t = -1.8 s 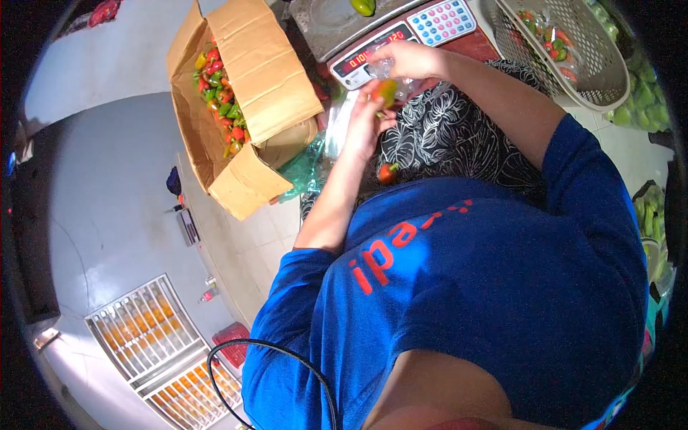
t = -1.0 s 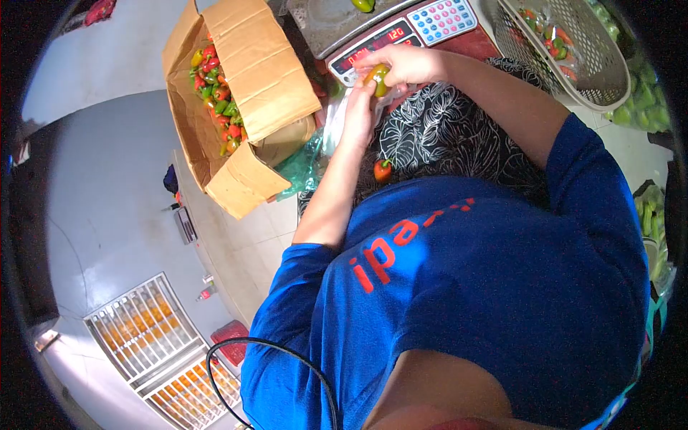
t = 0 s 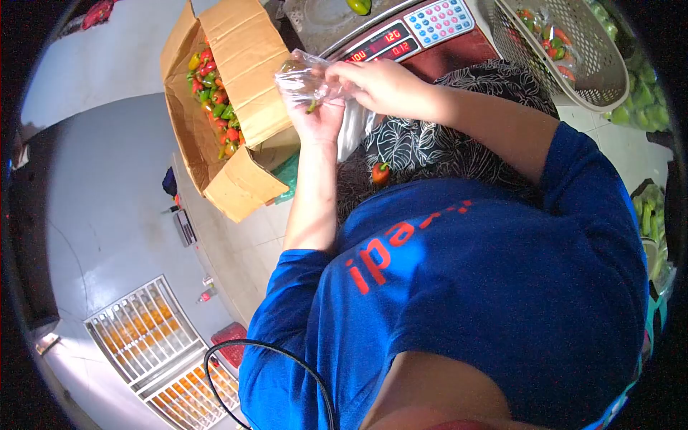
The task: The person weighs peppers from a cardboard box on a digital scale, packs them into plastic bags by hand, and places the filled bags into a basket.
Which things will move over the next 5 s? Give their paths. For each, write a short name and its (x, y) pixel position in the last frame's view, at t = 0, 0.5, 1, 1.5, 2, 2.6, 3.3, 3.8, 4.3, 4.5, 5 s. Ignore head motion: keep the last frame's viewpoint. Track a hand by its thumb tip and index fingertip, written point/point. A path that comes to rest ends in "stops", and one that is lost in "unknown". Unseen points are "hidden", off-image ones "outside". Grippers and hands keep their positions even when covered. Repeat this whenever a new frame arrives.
clear plastic bag: (306, 82) (329, 83) (373, 96) (381, 99) (386, 109) (390, 103) (387, 84) (385, 103) (394, 88) (396, 92) (379, 78)
olive-yellow pepper: (304, 80) (321, 71) (383, 107) hidden hidden hidden hidden hidden hidden hidden (400, 82)
orange pepper: (380, 173) (380, 173) (380, 173) (378, 173) (354, 130) (363, 76) (397, 93) (402, 93) (408, 94) (412, 98) (408, 92)
green pepper: (359, 5) (359, 5) (359, 5) (359, 5) (359, 5) (359, 5) (359, 5) (361, 1) (353, 73) (388, 83) (381, 86)
left hand: (277, 80)/(296, 58) (304, 70)/(322, 52) (372, 115)/(368, 99) (378, 187)/(376, 162) (364, 139)/(346, 119) (356, 76)/(369, 67) (333, 14)/(331, 7) (371, 2)/outside (366, 71)/(335, 64) (406, 90)/(385, 67) outside
right hand: (354, 92)/(329, 73) (366, 130)/(362, 122) (366, 65)/(377, 65) (372, 75)/(371, 70) (397, 89)/(386, 90) (380, 81)/(351, 64) (407, 92)/(398, 90) (402, 111)/(400, 108) (389, 72)/(368, 57) (389, 79)/(362, 66) (374, 60)/(350, 46)

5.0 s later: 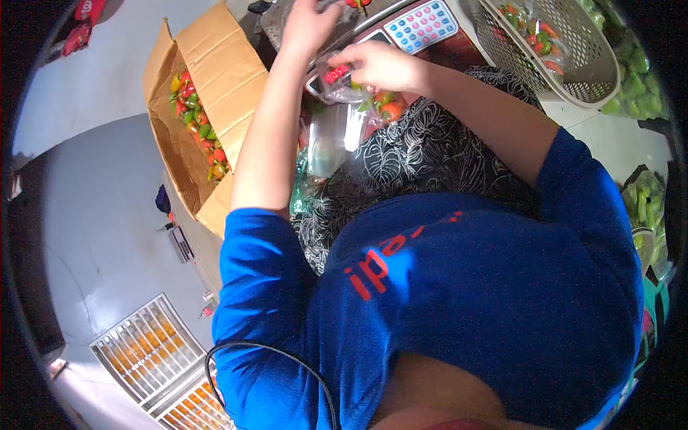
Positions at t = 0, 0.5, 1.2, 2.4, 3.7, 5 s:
clear plastic bag: (361, 97) (371, 96) (372, 125) (346, 149) (338, 250) (306, 220)
olive-yellow pepper: (383, 99) (390, 93) hidden hidden (370, 272) (353, 250)
orange pepper: (392, 110) (398, 110) (395, 122) hidden (324, 295) (272, 262)
green pepper: (363, 105) (368, 102) hidden hidden (341, 256) (333, 225)
red pepper: (358, 2) (310, 19) (372, 130) (366, 149) (375, 267) (255, 213)
left hand: (345, 4)/outside (317, 20)/(304, 9) (380, 115)/(372, 115) (346, 158)/(315, 129) (217, 218)/(210, 195) (201, 249)/(211, 243)
right hand: (355, 78)/(329, 64) (357, 76)/(338, 53) (361, 113)/(334, 101) (319, 136)/(321, 138) (309, 202)/(314, 224) (256, 201)/(248, 171)

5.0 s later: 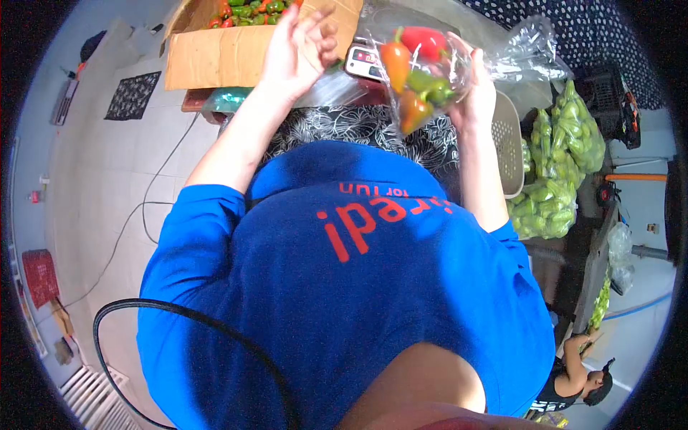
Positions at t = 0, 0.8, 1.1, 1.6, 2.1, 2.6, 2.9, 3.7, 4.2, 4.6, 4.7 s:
clear plastic bag: (419, 73) (384, 93) (410, 104) (380, 80) (413, 132) (312, 72) (377, 130) (378, 112) (402, 125) (397, 113) (394, 112)
olive-yellow pepper: (413, 112) (397, 114) (391, 116) (359, 110) (320, 106) (277, 104) (299, 112) (351, 134) (377, 133) (392, 132) (384, 132)
orange pepper: (394, 64) (352, 73) (366, 87) (390, 112) (414, 139) (278, 51) (375, 159) hidden hidden hidden (386, 113)
green pepper: (429, 87) (377, 94) (417, 111) (376, 89) (338, 84) (306, 83) (391, 138) (385, 126) (404, 132) (402, 119) (401, 119)
red pepper: (425, 44) (403, 112) (394, 95) (373, 57) (344, 51) (320, 48) (363, 135) (391, 105) (392, 101) stops
left hand: (298, 12)/(337, 17) (336, 63)/(376, 70) (329, 44)/(378, 55) (355, 70)/(398, 95) (380, 77)/(416, 128) (333, 39)/(367, 41) (358, 57)/(384, 64) (314, 26)/(360, 36) (427, 74)/(430, 68) (357, 17)/(363, 17) (357, 46)/(362, 49)
right hand: (486, 50)/(450, 37) (455, 53)/(414, 45) (451, 54)/(418, 55) (459, 63)/(413, 84) (421, 40)/(406, 70) (418, 25)/(398, 49) (398, 31)/(392, 59) (438, 25)/(415, 48) (379, 118)/(369, 112) (410, 90)/(397, 91) (417, 89)/(404, 91)

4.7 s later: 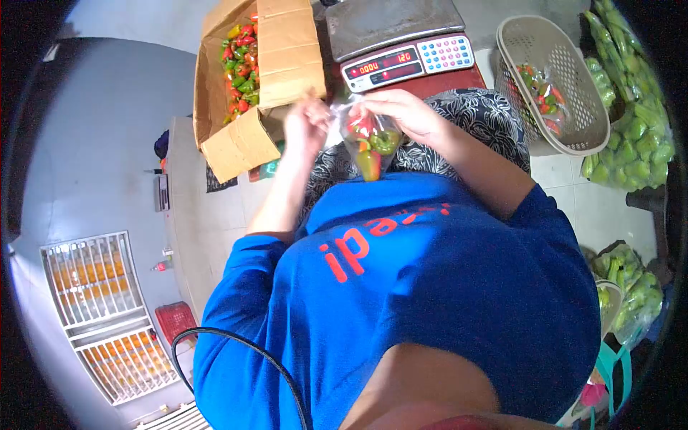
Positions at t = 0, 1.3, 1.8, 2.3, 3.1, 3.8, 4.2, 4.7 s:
clear plastic bag: (371, 138) (218, 87) (267, 99) (300, 108) (359, 97) (360, 113) (367, 112) (372, 115)
olive-yellow pepper: (369, 164) (227, 114) hidden hidden hidden hidden hidden hidden
orange pepper: (362, 144) (233, 102) hidden hidden hidden hidden hidden hidden
green pepper: (384, 140) (218, 63) (260, 91) (287, 110) (333, 114) (361, 117) (363, 112) (365, 111)
red pepper: (362, 125) (190, 75) (262, 88) (314, 104) (366, 96) (377, 112) (382, 120) (381, 118)
left hand: (306, 93)/(310, 93) (105, 48)/(128, 12) (37, 186)/(25, 171) (255, 54)/(264, 44) (347, 62)/(350, 63) (339, 72)/(347, 77) (340, 76)/(344, 79) (365, 98)/(368, 96)
right hand: (365, 107)/(356, 117) (136, 23)/(155, 49) unknown

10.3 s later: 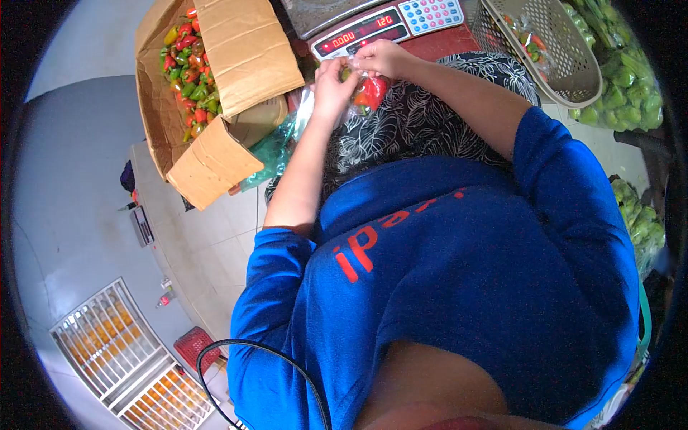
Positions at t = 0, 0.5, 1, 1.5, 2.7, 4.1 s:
clear plastic bag: (368, 89) (366, 93) (368, 90) (365, 86) (389, 71) (560, 47)
left hand: (357, 73)/(349, 62) (359, 73)/(356, 58) (357, 80)/(356, 74) (360, 88)/(360, 81) (360, 91)/(362, 79) (324, 126)/(319, 106)
right hand: (355, 66)/(355, 68) (350, 68)/(349, 65) (350, 64)/(355, 74) (370, 87)/(370, 94) (367, 93)/(365, 97) (460, 48)/(452, 39)

